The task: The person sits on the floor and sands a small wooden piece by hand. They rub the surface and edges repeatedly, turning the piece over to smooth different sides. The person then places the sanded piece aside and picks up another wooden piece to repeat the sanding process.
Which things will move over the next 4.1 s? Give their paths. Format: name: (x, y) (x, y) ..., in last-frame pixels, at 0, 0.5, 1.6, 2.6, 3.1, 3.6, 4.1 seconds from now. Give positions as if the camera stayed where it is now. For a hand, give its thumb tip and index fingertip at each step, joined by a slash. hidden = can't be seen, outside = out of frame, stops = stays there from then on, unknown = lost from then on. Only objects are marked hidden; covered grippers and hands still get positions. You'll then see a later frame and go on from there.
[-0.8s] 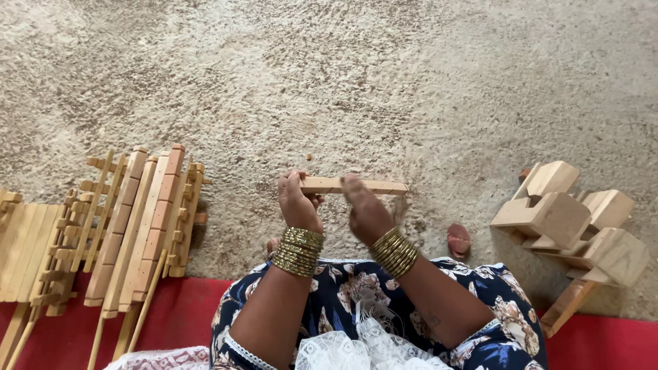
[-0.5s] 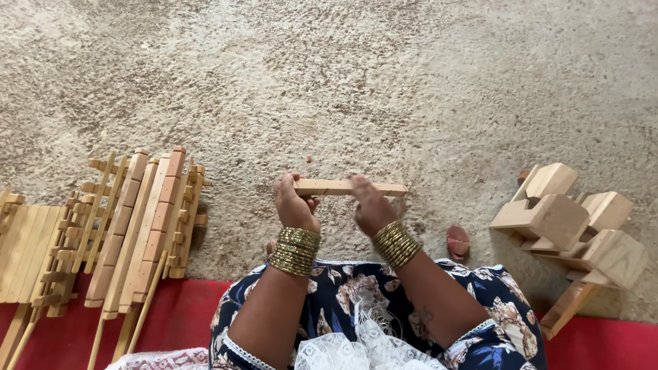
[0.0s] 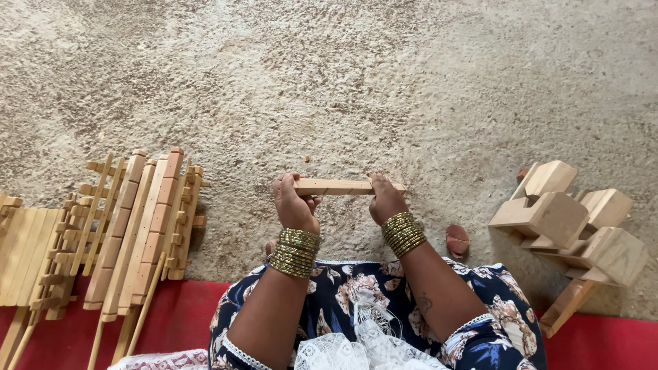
grooved wooden bar: (347, 187) (353, 188) (350, 186) (359, 186) (353, 185) (361, 185) (349, 186)
small piece of sandpaper: (372, 180) (346, 179) (361, 181) (383, 180) (376, 184) (398, 183) (355, 181)
left hand: (285, 177)/(295, 177) (300, 176)/(308, 179) (290, 174)/(300, 175) (311, 176)/(321, 177) (296, 172)/(303, 175) (308, 171)/(317, 172) (293, 174)/(304, 175)
right hand: (381, 195)/(377, 174) (357, 198)/(346, 179) (374, 195)/(366, 173) (384, 188)/(379, 176) (383, 200)/(371, 179) (402, 200)/(400, 185) (369, 201)/(357, 179)

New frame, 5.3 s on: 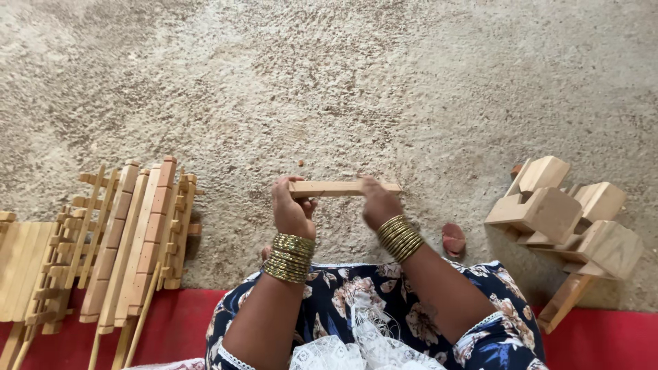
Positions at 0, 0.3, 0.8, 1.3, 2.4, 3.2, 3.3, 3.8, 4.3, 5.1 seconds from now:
grooved wooden bar: (343, 188) (347, 188) (346, 188) (348, 190) (352, 185) (358, 184) (357, 184) (355, 186) (355, 183) (344, 182)
small piece of sandpaper: (366, 182) (376, 181) (375, 180) (336, 188) (382, 180) (396, 186) (395, 188) (391, 183) (347, 181) (363, 165)
left hand: (283, 179)/(295, 181) (293, 179)/(302, 183) (289, 179)/(300, 181) (291, 181)/(302, 182) (299, 174)/(311, 177) (311, 176)/(326, 171) (312, 173)/(327, 167) (309, 180)/(318, 174) (318, 197)/(313, 192) (313, 186)/(314, 168)
right hand: (374, 195)/(366, 186) (381, 193)/(374, 185) (379, 192)/(375, 181) (352, 198)/(340, 181) (383, 191)/(377, 184) (397, 190)/(390, 180) (399, 199)/(395, 186) (395, 188)/(387, 183) (360, 195)/(347, 178) (376, 174)/(370, 155)

